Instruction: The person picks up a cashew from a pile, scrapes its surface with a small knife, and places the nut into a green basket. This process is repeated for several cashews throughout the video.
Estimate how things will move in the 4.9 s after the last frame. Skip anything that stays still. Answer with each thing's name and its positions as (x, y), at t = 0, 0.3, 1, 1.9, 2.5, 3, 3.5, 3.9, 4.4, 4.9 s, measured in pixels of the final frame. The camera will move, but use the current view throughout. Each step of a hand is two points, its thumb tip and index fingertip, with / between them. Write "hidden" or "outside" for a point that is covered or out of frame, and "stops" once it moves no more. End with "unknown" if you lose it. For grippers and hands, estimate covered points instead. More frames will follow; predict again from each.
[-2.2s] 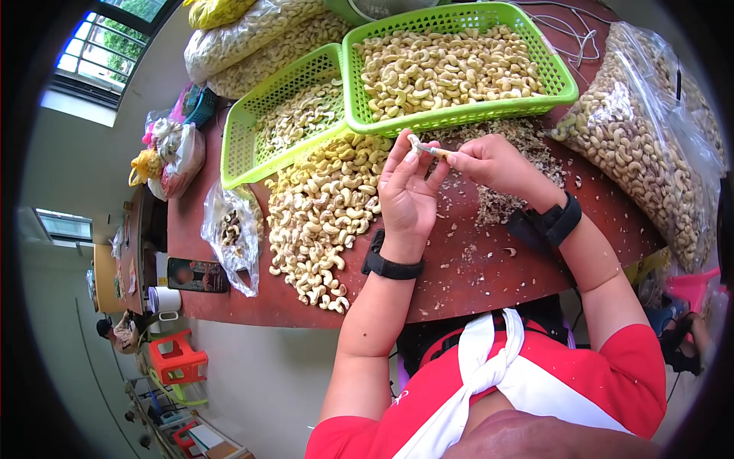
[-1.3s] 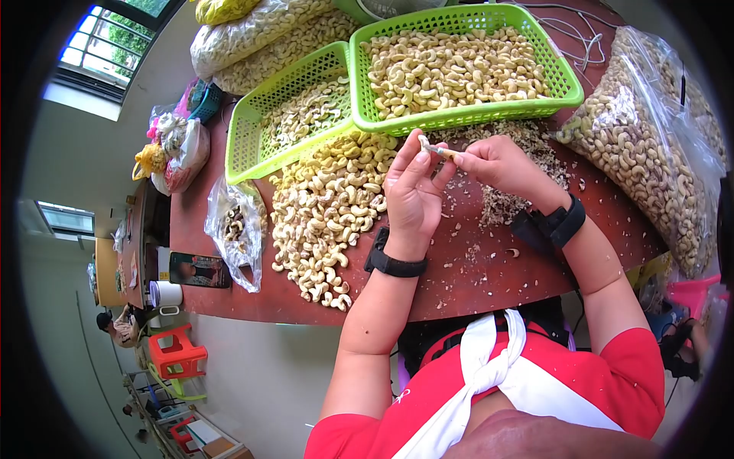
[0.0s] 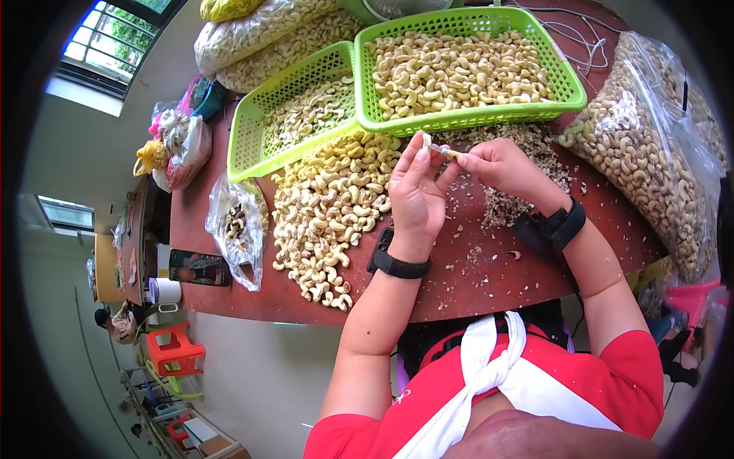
small knife: (451, 154) (449, 154) (453, 154) (453, 155) (453, 151) (468, 142) (465, 141) (466, 141) (462, 148) (475, 132)
whole cashew nut: (427, 140) (426, 142) (431, 149) (430, 143) (427, 156) hidden hidden hidden hidden hidden
whole cashew nut: hidden hidden hidden hidden hidden (434, 166) (432, 166) (418, 158) (415, 152) hidden
left hand: (422, 153)/(422, 135) (424, 154)/(421, 137) (427, 161)/(426, 141) (432, 157)/(425, 141) (424, 160)/(423, 148) (452, 186)/(451, 184) (425, 158)/(419, 147) (411, 153)/(415, 139) (411, 156)/(415, 137) (422, 140)/(417, 129)
right hand: (458, 159)/(473, 180) (458, 161)/(472, 180) (461, 159)/(476, 179) (461, 161)/(472, 175) (462, 158)/(474, 174) (479, 144)/(501, 165) (474, 146)/(495, 164) (475, 147)/(497, 166) (467, 152)/(488, 174) (482, 137)/(506, 160)

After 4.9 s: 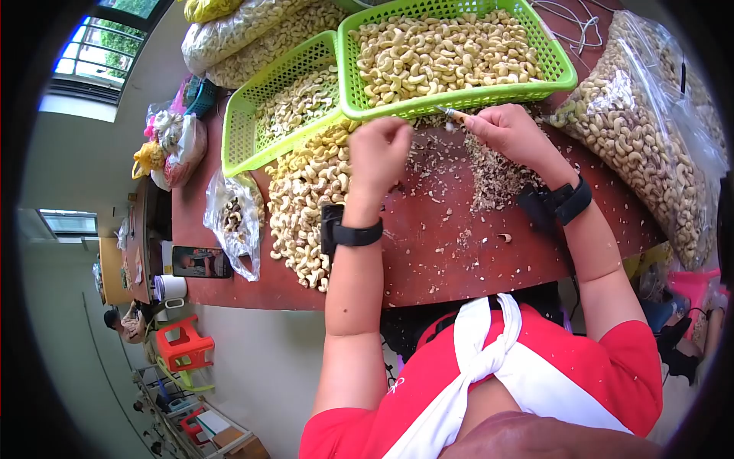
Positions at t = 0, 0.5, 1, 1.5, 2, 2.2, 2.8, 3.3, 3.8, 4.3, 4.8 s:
small knife: (458, 116) (454, 123) (443, 135) (435, 151) (434, 152) (434, 153) (436, 149) (435, 156) (438, 154) (435, 159) (437, 160)
cashew piece with brown skin: (408, 127) (410, 129) (417, 141) (415, 142) (412, 140) (416, 141) (417, 146) (412, 147) (418, 153) stops
left hand: (405, 126)/(400, 115) (413, 139)/(410, 132) (411, 150)/(414, 128) (417, 155)/(413, 125) (419, 153)/(407, 125) (420, 155)/(411, 127) (417, 157)/(415, 135) (412, 159)/(410, 133) (416, 162)/(419, 144) (418, 166)/(414, 140) (418, 168)/(420, 149)
right hand: (464, 120)/(491, 143) (461, 128)/(482, 146) (451, 142)/(470, 160) (443, 157)/(466, 172) (441, 157)/(465, 174) (441, 159)/(464, 174) (444, 154)/(465, 168) (442, 161)/(467, 174) (445, 159)/(473, 172) stops

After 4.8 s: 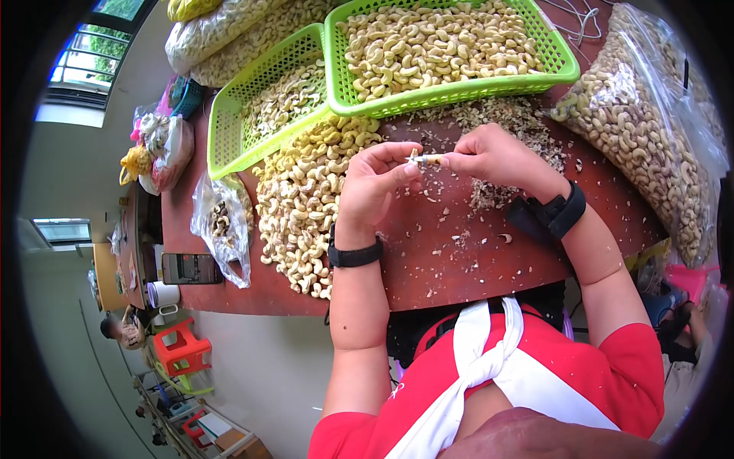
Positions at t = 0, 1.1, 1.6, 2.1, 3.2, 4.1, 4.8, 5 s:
small knife: (432, 158) (450, 124) (440, 136) (431, 150) (424, 164) (428, 160) (426, 164) (427, 152)
left hand: (413, 167)/(415, 146) (354, 121)/(336, 106) (401, 162)/(396, 157) (395, 160)/(393, 143) (411, 175)/(407, 150) (409, 171)/(405, 147) (410, 172)/(406, 153) (412, 171)/(408, 154)
right hand: (443, 161)/(476, 173) (459, 130)/(486, 150) (446, 143)/(472, 159) (440, 155)/(466, 172) (436, 167)/(462, 175) (440, 166)/(465, 177) (436, 166)/(462, 175) (439, 159)/(462, 170)

